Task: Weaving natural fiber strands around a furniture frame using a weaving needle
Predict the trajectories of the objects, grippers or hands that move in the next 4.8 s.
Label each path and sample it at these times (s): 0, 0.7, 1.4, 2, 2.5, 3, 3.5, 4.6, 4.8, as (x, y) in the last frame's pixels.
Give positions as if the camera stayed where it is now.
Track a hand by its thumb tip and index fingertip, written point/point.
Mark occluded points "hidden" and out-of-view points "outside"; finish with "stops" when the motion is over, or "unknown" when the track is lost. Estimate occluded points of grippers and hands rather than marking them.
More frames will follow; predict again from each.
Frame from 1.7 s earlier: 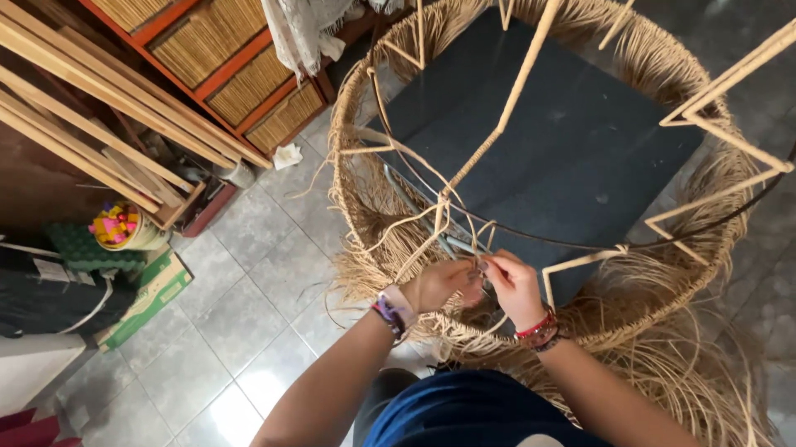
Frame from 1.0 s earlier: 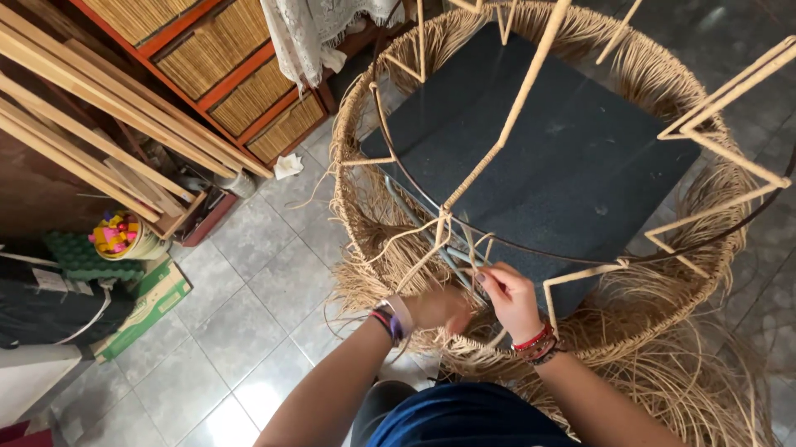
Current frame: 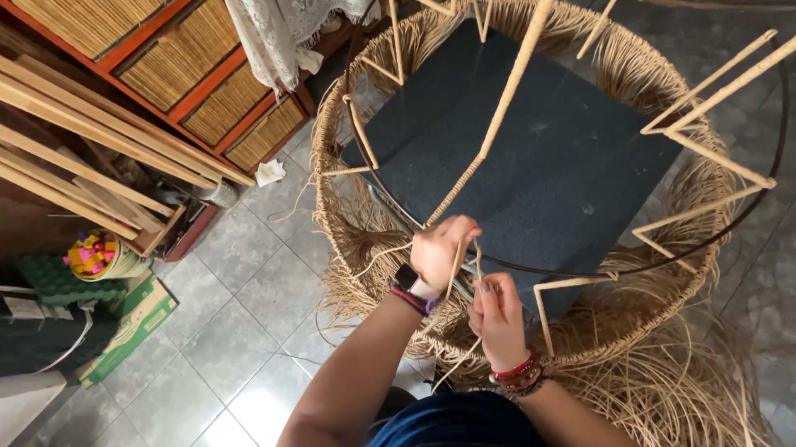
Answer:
tan fiber strand: (476, 263) (470, 255) (459, 280) (410, 273) hidden hidden hidden hidden hidden
left hand: (479, 229)/(472, 231) (464, 194)/(456, 201) (449, 299)/(461, 308) (362, 327)/(363, 311) outside outside outside outside outside
right hand: (480, 289)/(476, 295) (476, 310)/(475, 316) (487, 271)/(491, 258) (457, 281)/(466, 251) outside outside outside outside outside

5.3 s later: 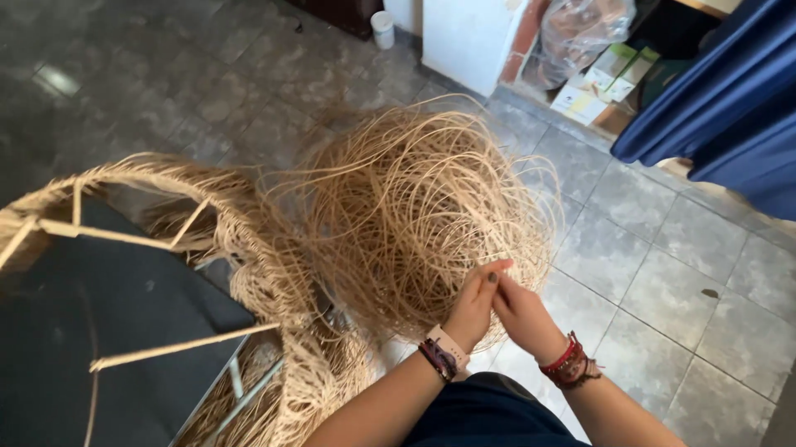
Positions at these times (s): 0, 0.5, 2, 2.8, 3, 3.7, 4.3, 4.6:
tan fiber strand: (500, 276) (482, 325) (533, 343) (498, 274) (509, 316) (509, 272) (497, 245) (496, 233)
left hand: (494, 276)/(511, 268) (408, 263)/(418, 269) (512, 392)/(511, 391) (473, 295)/(490, 274) (399, 234)/(403, 235) (484, 241)/(492, 239) (477, 233)/(490, 234) (496, 225)/(502, 229)
right hand: (491, 292)/(485, 290) (527, 344)/(508, 347) (543, 328)/(532, 342) (509, 286)/(500, 303) (560, 320)/(555, 339) (522, 278)/(516, 296) (511, 259)/(501, 260) (505, 243)/(497, 249)

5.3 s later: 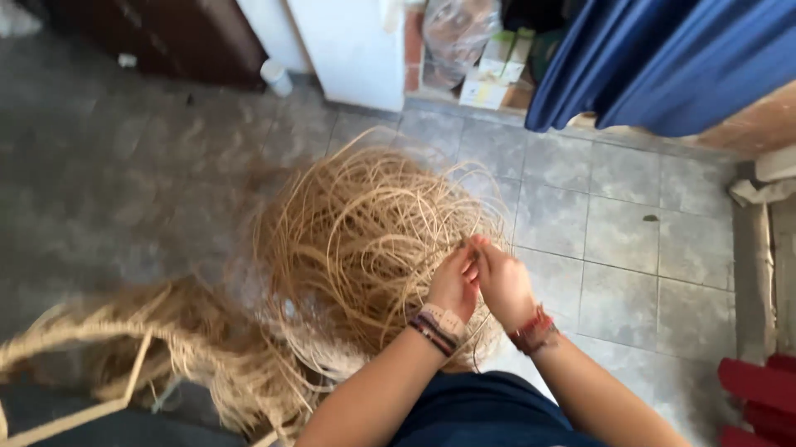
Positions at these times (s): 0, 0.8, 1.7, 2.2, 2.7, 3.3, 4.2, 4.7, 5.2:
tan fiber strand: (476, 242) (519, 279) (539, 277) (532, 258) (518, 264) (669, 334) outside outside outside
left hand: (467, 242)/(475, 241) (451, 195)/(463, 196) (467, 201)/(483, 212) (480, 214)/(506, 209) (523, 247)/(557, 249) (558, 334)/(577, 337) outside outside outside
right hand: (483, 256)/(478, 249) (567, 320)/(546, 319) (582, 314)/(560, 306) (553, 299)/(529, 294) (537, 296)/(513, 293) (722, 348)/(708, 345) outside outside outside

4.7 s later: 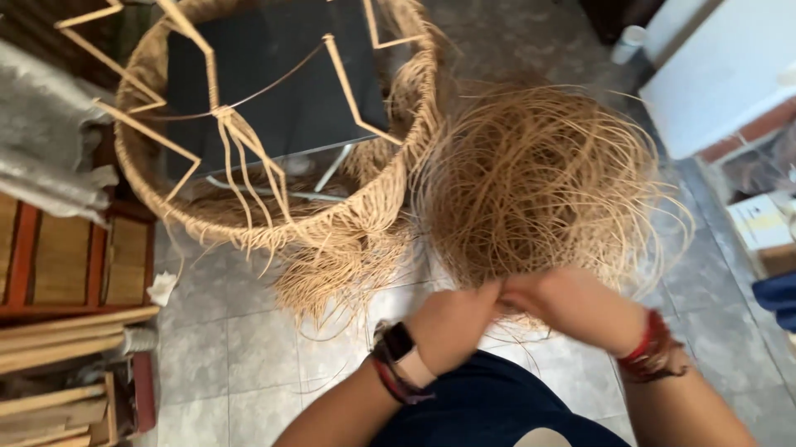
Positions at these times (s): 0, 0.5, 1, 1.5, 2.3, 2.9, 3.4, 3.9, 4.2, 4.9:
tan fiber strand: (501, 298) (405, 274) (316, 227) (295, 188) (268, 138) (251, 92) (291, 100) (296, 104) (285, 96) (293, 116)
left hand: (496, 312)/(495, 280) (405, 285)/(402, 253) (303, 246)/(304, 229) (276, 213)/(261, 181) (223, 182)/(226, 178) (289, 129)/(262, 98) (319, 125)/(318, 128) (284, 101)/(281, 101) (273, 81)/(275, 73) (304, 152)/(314, 160)
right hand: (511, 305)/(519, 309) (414, 275)/(423, 272) (322, 233)/(328, 233) (274, 205)/(282, 205) (319, 102)/(311, 110) (267, 82)/(268, 83) (309, 107)/(290, 109) (297, 90)/(287, 85) (295, 90)/(290, 94) (304, 113)/(299, 114)

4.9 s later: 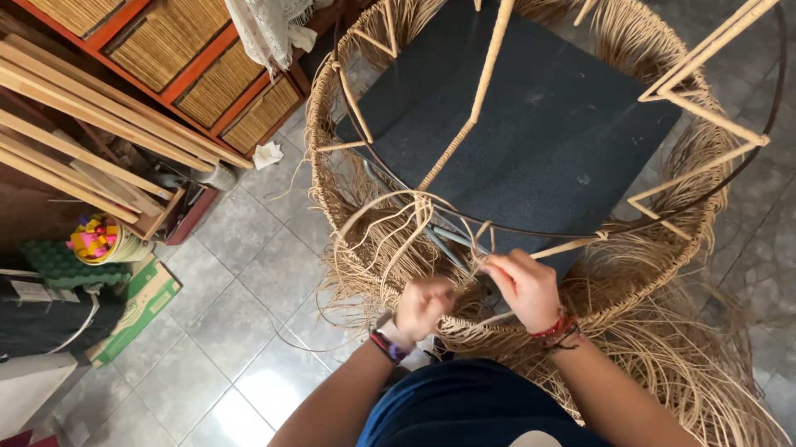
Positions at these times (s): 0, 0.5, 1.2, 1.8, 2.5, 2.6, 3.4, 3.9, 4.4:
tan fiber strand: (475, 255) (473, 264) (465, 252) (453, 244) (444, 236) (443, 235) (438, 231) (441, 243) (453, 232)
left hand: (449, 298)/(451, 308) (425, 336)/(457, 343) (456, 319)/(459, 330) (443, 321)/(437, 332) (441, 276)/(448, 302) (431, 307)/(417, 329) (423, 290)/(421, 298) (430, 286)/(424, 268) (446, 211)/(444, 212)
right hand: (488, 268)/(482, 265) (479, 265)/(475, 268) (464, 265)/(458, 265) (456, 261)/(449, 260) (453, 257)/(446, 252) (449, 257)/(441, 253) (444, 254)/(437, 248) (441, 257)/(433, 253) (462, 247)/(453, 244)

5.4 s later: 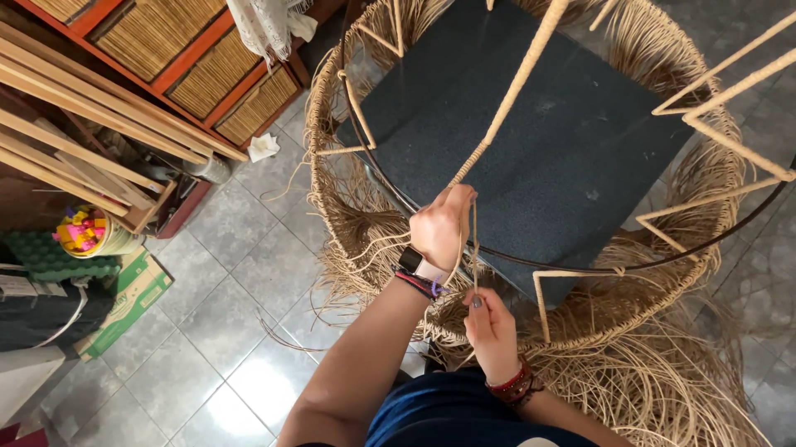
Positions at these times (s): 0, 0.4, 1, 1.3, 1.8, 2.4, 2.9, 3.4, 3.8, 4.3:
tan fiber strand: (474, 248) (470, 269) (467, 268) (438, 258) (405, 267) hidden hidden hidden hidden hidden
left hand: (472, 193)/(470, 197) (442, 254)/(456, 244) (460, 281)/(465, 294) (414, 304)/(445, 285) (382, 312)/(392, 303) outside outside outside outside outside
right hand: (473, 301)/(462, 308) (465, 313)/(452, 315) (478, 258)/(482, 248) (458, 238)/(458, 232) (458, 258)/(462, 232) outside outside outside outside outside

